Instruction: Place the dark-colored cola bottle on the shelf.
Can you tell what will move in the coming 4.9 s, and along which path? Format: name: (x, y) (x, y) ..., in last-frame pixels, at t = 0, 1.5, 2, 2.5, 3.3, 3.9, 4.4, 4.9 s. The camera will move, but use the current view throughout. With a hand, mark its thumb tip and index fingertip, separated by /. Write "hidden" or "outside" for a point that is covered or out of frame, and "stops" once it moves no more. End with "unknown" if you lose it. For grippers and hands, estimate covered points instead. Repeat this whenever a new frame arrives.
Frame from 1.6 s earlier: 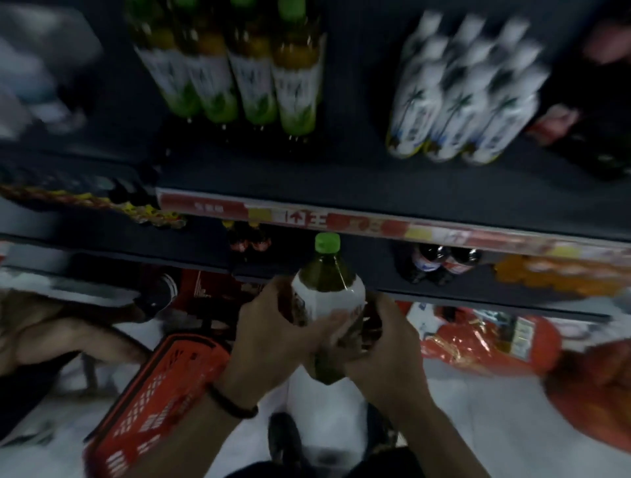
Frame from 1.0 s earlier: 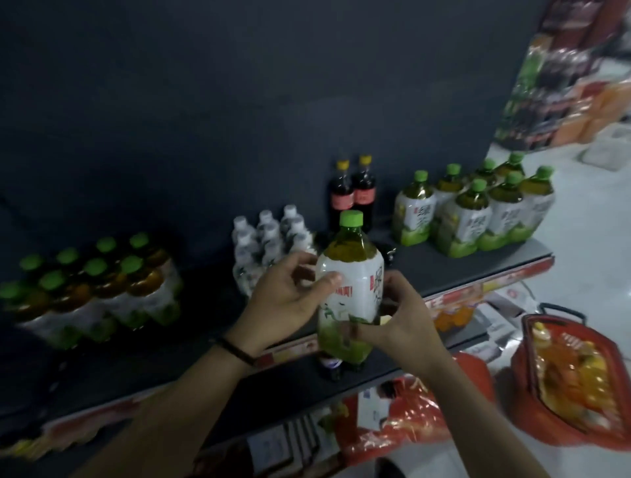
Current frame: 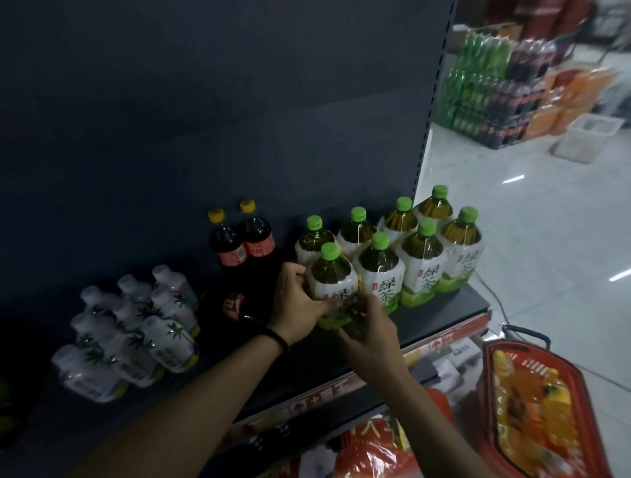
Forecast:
large green tea bottle: (332, 288) (349, 282) (349, 282) (349, 282) (349, 282) (349, 282) (349, 282) hidden
cola bottle with yellow cap: (237, 307) (228, 306) (205, 315) (188, 317) (178, 324) (140, 367) outside outside
cola bottle with yellow cap: (258, 243) (258, 243) (257, 243) (263, 255) (246, 292) (215, 339) outside outside
left hand: (344, 303)/(308, 276) (230, 317)/(232, 317) (227, 326)/(211, 306) (205, 329)/(196, 313) (197, 339)/(198, 322) (155, 369)/(150, 346) outside outside
right hand: (333, 325)/(351, 296) (229, 352)/(240, 330) (244, 256)/(264, 236) (253, 277)/(277, 254) (219, 325)/(234, 290) (199, 371)/(204, 329) outside/(90, 476) outside

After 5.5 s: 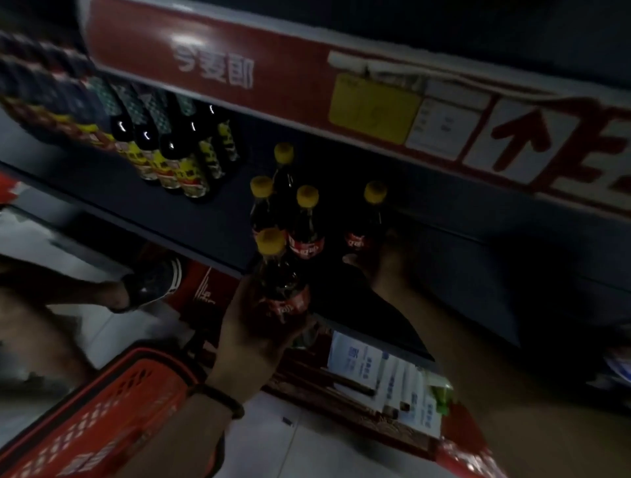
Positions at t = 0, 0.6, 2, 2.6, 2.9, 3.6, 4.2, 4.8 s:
cola bottle with yellow cap: (283, 291) (284, 288) (357, 244) (356, 238) (357, 224) stops
cola bottle with yellow cap: (363, 237) (330, 214) (324, 207) stops
left hand: (306, 323)/(280, 277) (307, 311)/(282, 265) (334, 240)/(247, 221) (326, 241)/(252, 215) (299, 262)/(261, 239) unknown
right hand: (353, 259)/(371, 249) (333, 247)/(343, 231) (326, 259)/(345, 235) (346, 256)/(347, 236) (349, 281)/(365, 248) unknown

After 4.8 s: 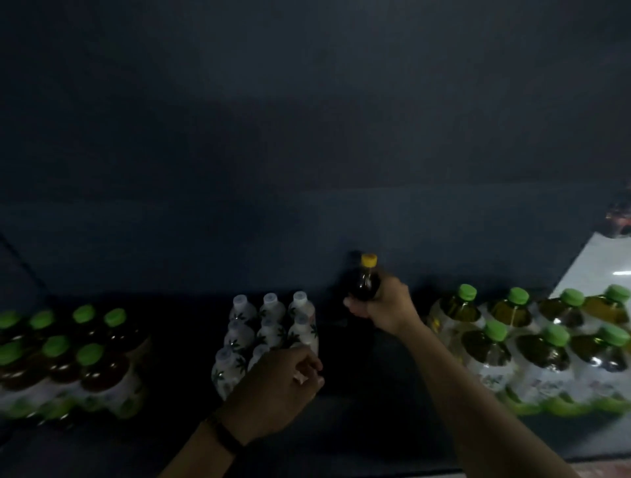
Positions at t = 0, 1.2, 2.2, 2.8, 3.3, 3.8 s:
cola bottle with yellow cap: (362, 301) outside outside outside outside outside
left hand: (323, 375)/(321, 370) outside outside outside outside outside
right hand: (346, 304)/(362, 282) outside outside outside outside outside

